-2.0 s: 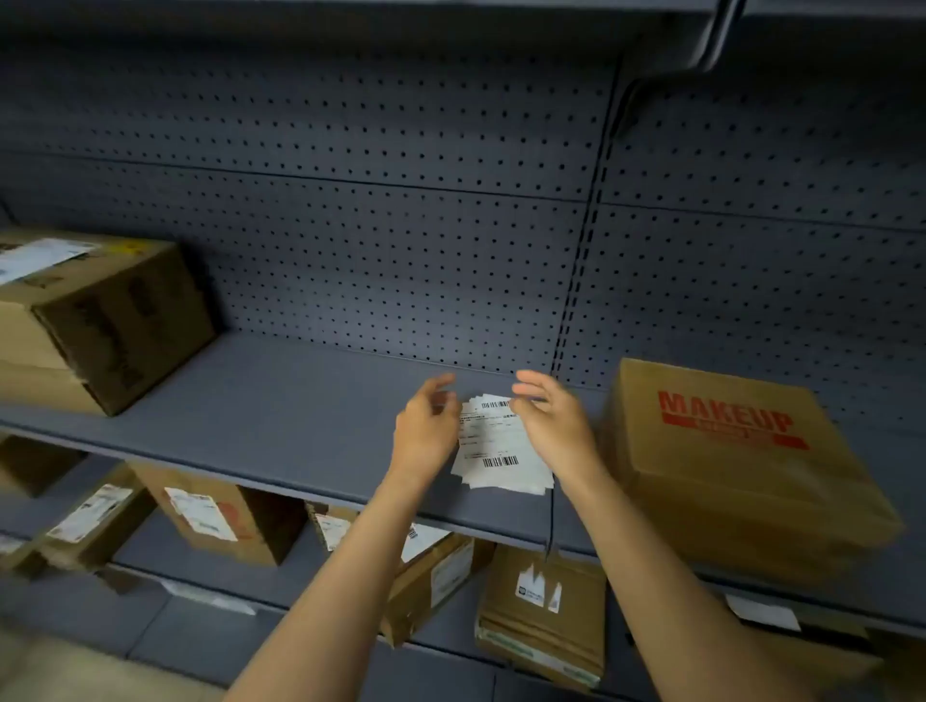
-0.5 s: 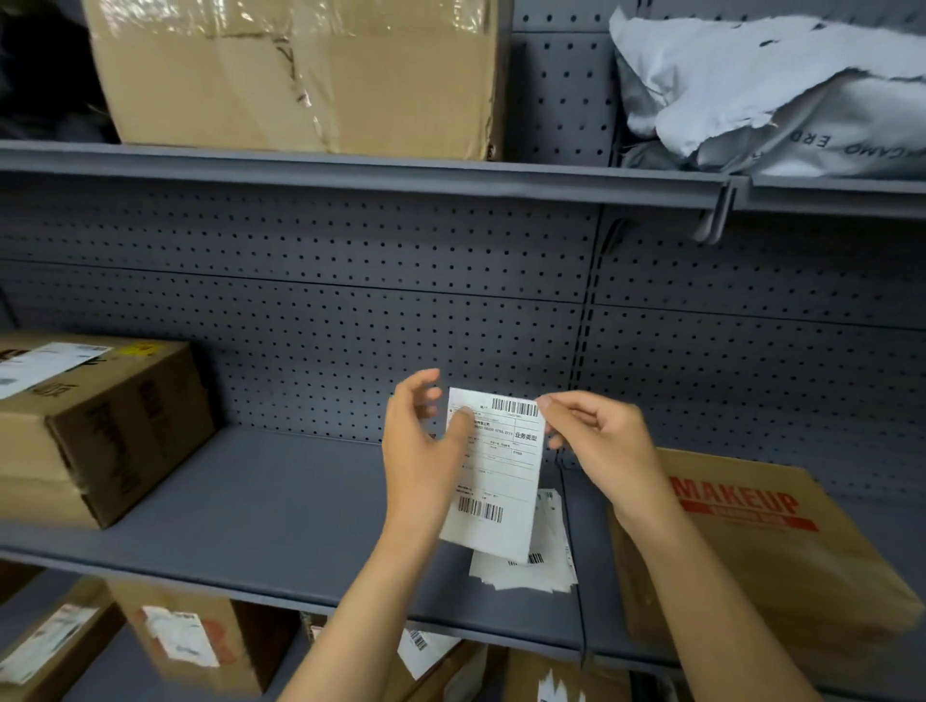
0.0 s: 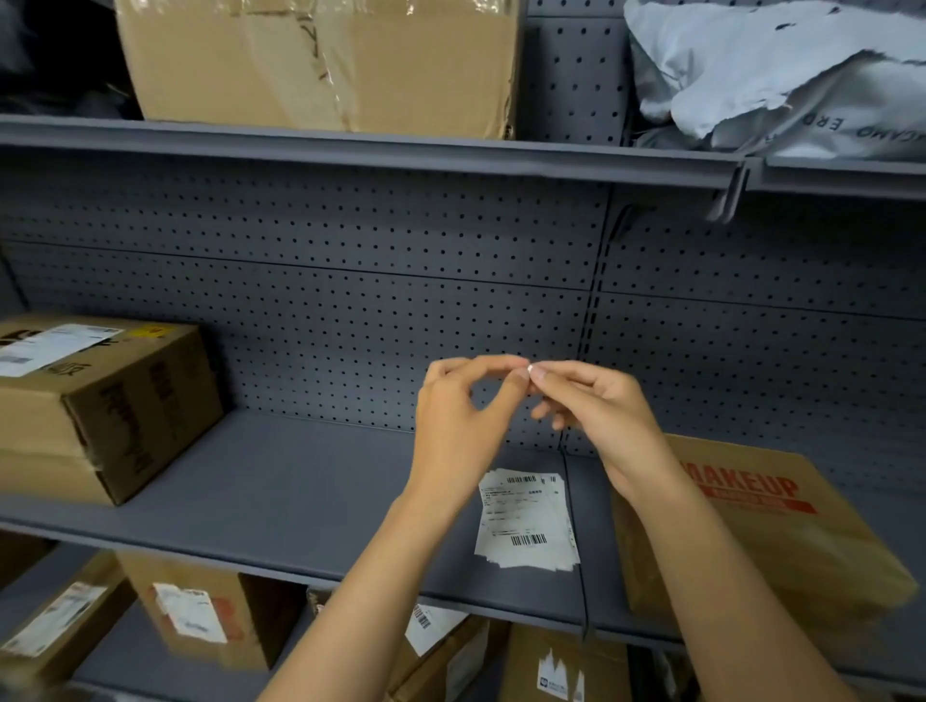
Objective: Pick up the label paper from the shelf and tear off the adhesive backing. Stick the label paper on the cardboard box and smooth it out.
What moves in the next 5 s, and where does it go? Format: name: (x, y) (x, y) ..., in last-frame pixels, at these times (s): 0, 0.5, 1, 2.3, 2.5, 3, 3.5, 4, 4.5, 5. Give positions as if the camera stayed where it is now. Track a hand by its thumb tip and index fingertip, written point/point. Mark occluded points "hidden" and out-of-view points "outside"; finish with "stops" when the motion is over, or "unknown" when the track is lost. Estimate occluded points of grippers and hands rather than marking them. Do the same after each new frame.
white printed shipping label: (516, 450) (531, 451) (553, 449) (555, 392) (549, 385) (513, 358) (482, 355) (440, 379) (452, 443) (483, 453)
glossy white label backing sheet: hidden (532, 451) (553, 450) (571, 430) (569, 416) (589, 375) (601, 389) (643, 410) (532, 496) (526, 493)
left hand: (523, 365)/(533, 360) (560, 378)/(567, 373) (567, 385)/(586, 387) (503, 364)/(519, 368) (491, 361)/(508, 364) (444, 346)/(457, 345) (403, 350)/(418, 350) (364, 349)/(387, 341) (433, 393)/(447, 390) (452, 407)/(466, 403)
right hand: (536, 373)/(526, 368) (562, 382)/(554, 383) (577, 392)/(570, 394) (593, 397)/(584, 405) (608, 400)/(598, 406) (652, 398)/(637, 399) (699, 394)/(684, 389) (719, 380)/(703, 375) (552, 465)/(552, 469) (526, 457)/(541, 464)

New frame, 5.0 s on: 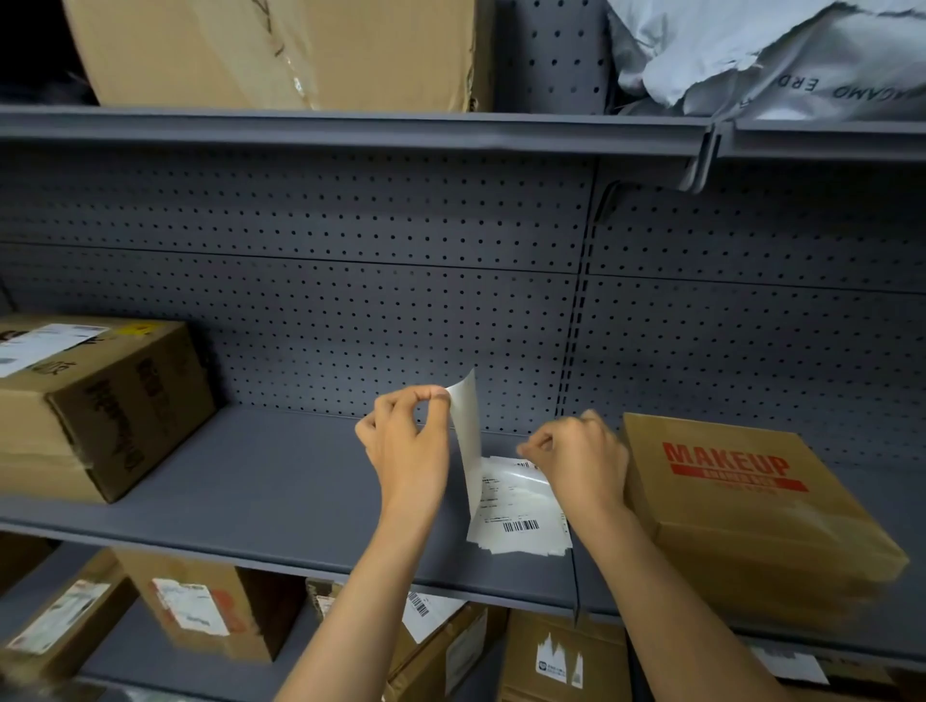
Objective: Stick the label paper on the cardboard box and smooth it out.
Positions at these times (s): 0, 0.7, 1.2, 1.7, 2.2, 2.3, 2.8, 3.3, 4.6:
white printed shipping label: (466, 439) (468, 397) (583, 399) (898, 437) outside outside (868, 471) (838, 475) (829, 488)
left hand: (435, 395)/(450, 390) (407, 371)/(449, 365) (524, 369)/(536, 391) (705, 372)/(700, 411) (720, 410)/(711, 446) (717, 414)/(704, 446) (702, 425)/(687, 451) (696, 434)/(669, 461) (728, 444)/(714, 417)
right hand: (515, 443)/(530, 449) (504, 390)/(503, 400) (627, 369)/(626, 395) (839, 384)/(829, 416) (828, 420)/(824, 448) (817, 424)/(816, 451) (788, 433)/(790, 462) (782, 442)/(788, 475) (730, 431)/(710, 410)

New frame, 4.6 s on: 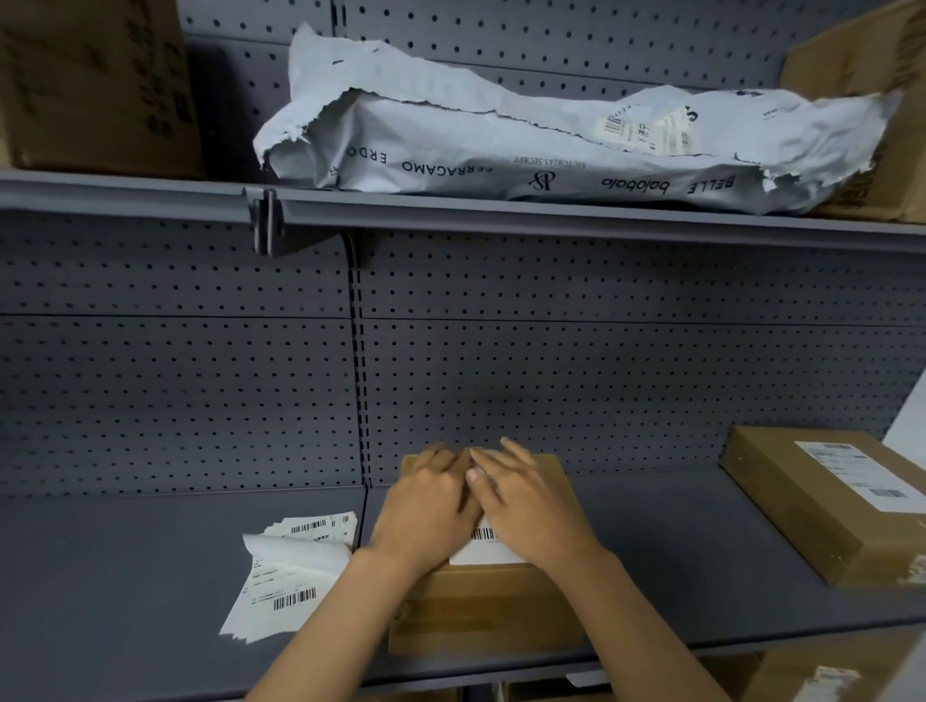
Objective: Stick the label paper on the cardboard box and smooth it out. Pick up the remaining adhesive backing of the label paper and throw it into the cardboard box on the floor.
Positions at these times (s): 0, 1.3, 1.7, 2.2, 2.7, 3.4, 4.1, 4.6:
left hand: (477, 477)/(475, 450) (456, 501)/(461, 481) (478, 513)/(479, 495) (476, 509)/(474, 522) (465, 539)/(470, 521) (462, 545)/(465, 523) (468, 542)/(461, 481) (296, 472)/(309, 431)
right hand: (474, 466)/(470, 444) (522, 499)/(513, 481) (493, 514)/(484, 493) (494, 511)/(483, 493) (525, 530)/(514, 517) (502, 540)/(510, 504) (563, 522)/(545, 499) (385, 455)/(378, 431)

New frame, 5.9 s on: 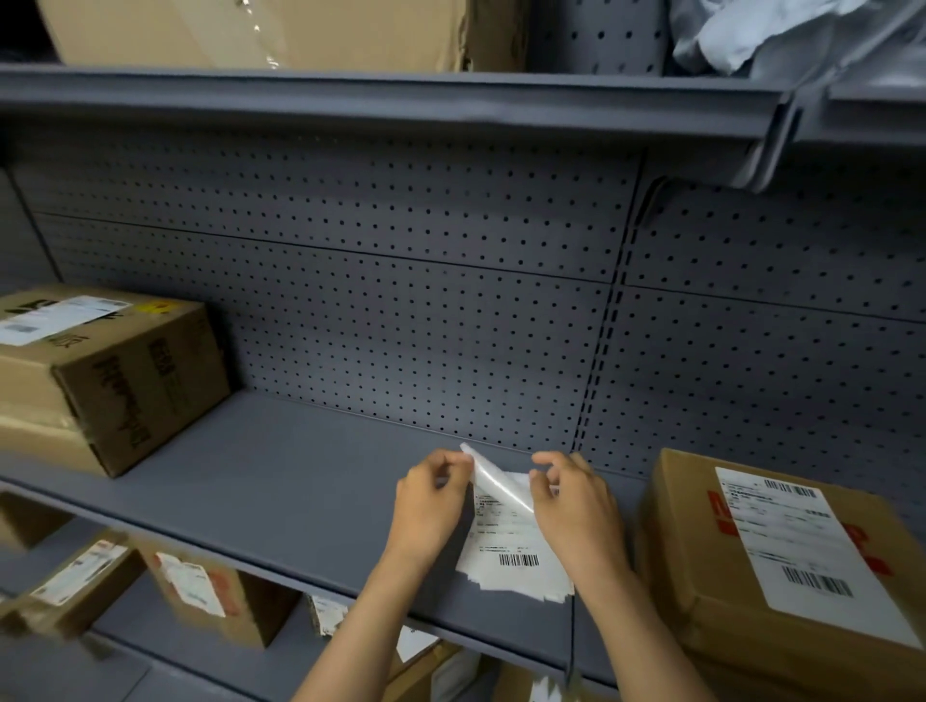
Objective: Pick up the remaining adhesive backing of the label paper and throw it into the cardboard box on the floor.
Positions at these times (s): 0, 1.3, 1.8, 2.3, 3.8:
glossy white label backing sheet: (499, 482) outside hidden outside outside
left hand: (464, 459)/(475, 469) outside unknown
right hand: (539, 467)/(536, 454) outside outside outside outside

